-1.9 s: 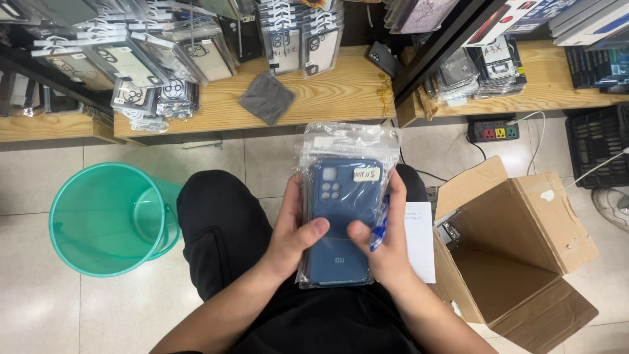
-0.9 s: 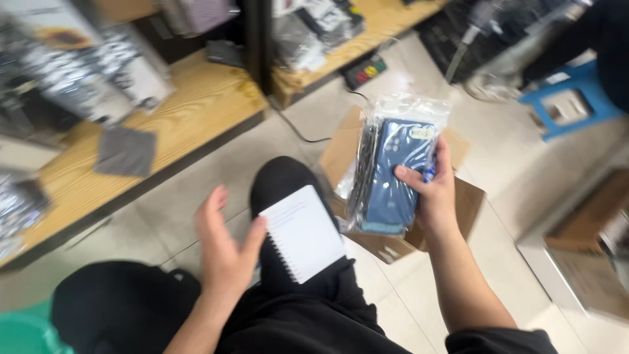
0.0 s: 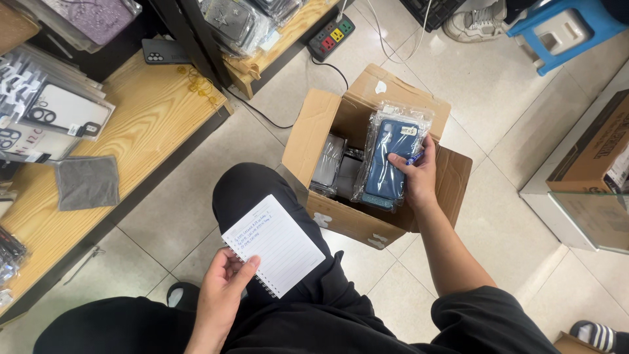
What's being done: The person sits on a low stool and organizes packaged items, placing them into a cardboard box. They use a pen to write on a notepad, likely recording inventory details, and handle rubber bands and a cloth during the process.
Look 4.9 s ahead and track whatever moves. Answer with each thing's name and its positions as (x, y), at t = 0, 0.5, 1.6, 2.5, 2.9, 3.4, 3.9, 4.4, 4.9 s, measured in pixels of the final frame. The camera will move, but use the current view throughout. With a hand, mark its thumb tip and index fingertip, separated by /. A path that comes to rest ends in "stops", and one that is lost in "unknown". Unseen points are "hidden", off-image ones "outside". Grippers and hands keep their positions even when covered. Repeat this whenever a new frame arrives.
bundle of packaged blue phone cases: (391, 159) (372, 168) (357, 175) (330, 180) stops
blue ballpoint pen: (416, 157) (393, 164) hidden (303, 222) (300, 230) (296, 232) (297, 230) (307, 228) (300, 234)
small white spiral notepad: (274, 245) (278, 243) (274, 240) (228, 274) (220, 283) (216, 285) (220, 282) stops
left hand: (258, 264)/(254, 251) (258, 266)/(254, 246) (260, 265)/(255, 241) (270, 247)/(262, 246) (264, 249)/(261, 247) stops
right hand: (393, 163)/(421, 136) (373, 167)/(398, 151) (367, 171)/(377, 173) (265, 216)/(280, 223) (263, 222)/(278, 234) (258, 222)/(275, 235) (260, 222)/(277, 236) (275, 221)/(287, 225) (262, 224)/(277, 236)

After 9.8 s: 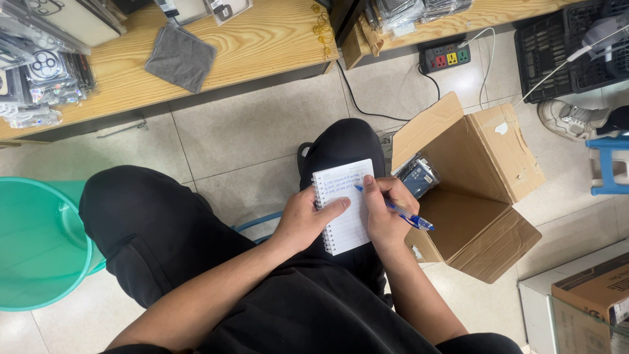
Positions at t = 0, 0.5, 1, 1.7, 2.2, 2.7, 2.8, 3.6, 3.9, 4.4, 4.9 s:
blue ballpoint pen: (394, 207) (396, 206) (409, 204) (398, 202) (400, 201) stops
right hand: (369, 178)/(371, 197) (372, 176)/(373, 196) (397, 179)/(389, 190) (368, 175)/(373, 192) (370, 174)/(374, 192) (371, 175)/(375, 192) (371, 174)/(375, 191) (373, 174)/(376, 192) (375, 173)/(379, 193) stops

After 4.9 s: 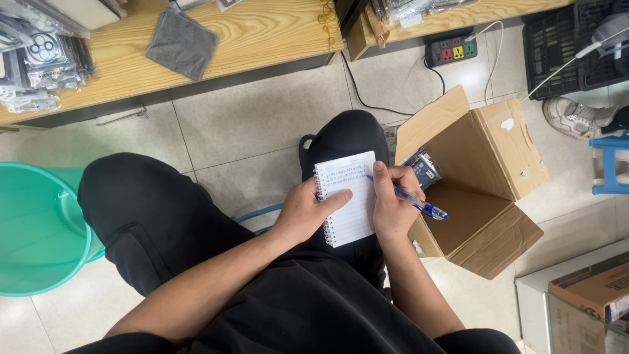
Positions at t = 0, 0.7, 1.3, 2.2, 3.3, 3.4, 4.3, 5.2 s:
blue ballpoint pen: (407, 197) (406, 196) (407, 196) (413, 196) (414, 196) (414, 197) (395, 185) (308, 66)
small white spiral notepad: (348, 199) (349, 198) (350, 199) (349, 197) (349, 198) (349, 199) (300, 225) (298, 47)
left hand: (356, 194)/(343, 195) (357, 195)/(343, 194) (357, 197)/(342, 197) (356, 197)/(342, 199) (356, 197)/(342, 198) (357, 197)/(341, 200) (311, 218)/(311, 199) (219, 113)/(222, 114)
right hand: (382, 167)/(383, 187) (381, 165)/(382, 187) (380, 167)/(382, 187) (385, 167)/(385, 186) (387, 165)/(386, 184) (388, 167)/(387, 185) (345, 182)/(338, 165) (330, 72)/(331, 75)

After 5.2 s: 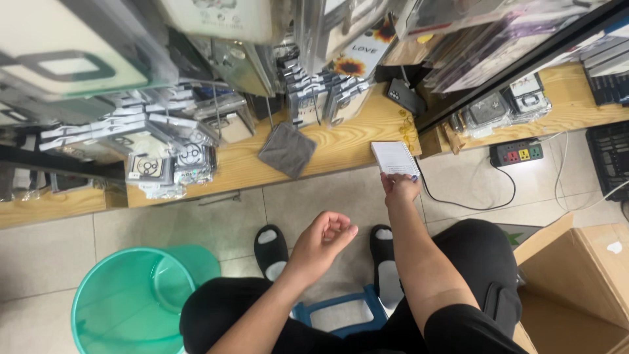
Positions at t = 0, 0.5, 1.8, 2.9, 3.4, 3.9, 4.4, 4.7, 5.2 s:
blue ballpoint pen: (405, 177) (387, 139) (365, 117) stops
small white spiral notepad: (395, 160) (388, 125) (375, 116) stops
small bunch of yellow rubber bands: (407, 128) (407, 128) (407, 128) (395, 136) (409, 130) (411, 134) (412, 135) (408, 134) (366, 183)
left hand: (356, 232)/(348, 226) (381, 242)/(374, 238) (390, 259)/(379, 243) (394, 261)/(382, 247) (399, 262)/(389, 247) (399, 262)/(388, 246) (400, 261)/(389, 246) (395, 239)/(385, 231) (360, 182)/(362, 184)
right hand: (415, 176)/(413, 176) (397, 150)/(403, 148) (379, 153)/(389, 139) (393, 131)/(393, 128) (403, 133)/(406, 131) (409, 133)/(408, 134) (409, 132)/(410, 132) (410, 137)/(405, 135) (374, 188)/(369, 188)

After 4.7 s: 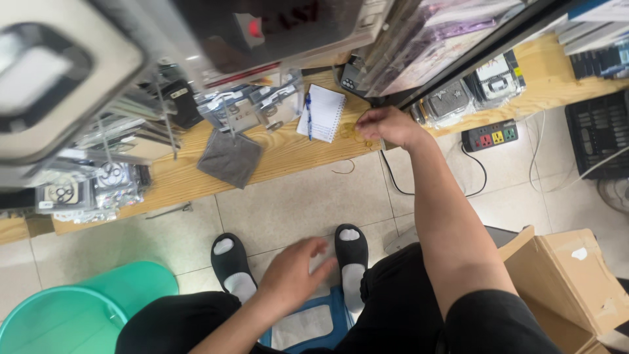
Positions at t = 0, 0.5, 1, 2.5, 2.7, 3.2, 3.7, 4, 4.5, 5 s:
small bunch of yellow rubber bands: (359, 133) (296, 209) (334, 161) (290, 198) (283, 201) (288, 198) (288, 202) (282, 197) (279, 213) (289, 204)
left hand: (336, 265)/(329, 253) (290, 206)/(295, 206) (214, 192)/(234, 202) (274, 206)/(277, 195) (275, 207)/(271, 194) (290, 208)/(287, 199) (279, 203)/(277, 199) (271, 199)/(269, 197) (278, 204)/(278, 202) (280, 207)/(278, 197)
right hand: (360, 137)/(357, 134) (305, 213)/(302, 213) (336, 163)/(333, 167) (306, 195)/(293, 194) (300, 198)/(291, 194) (295, 211)/(288, 191) (303, 197)/(297, 179) (309, 192)/(306, 179) (289, 216)/(282, 178) (280, 231)/(278, 212)

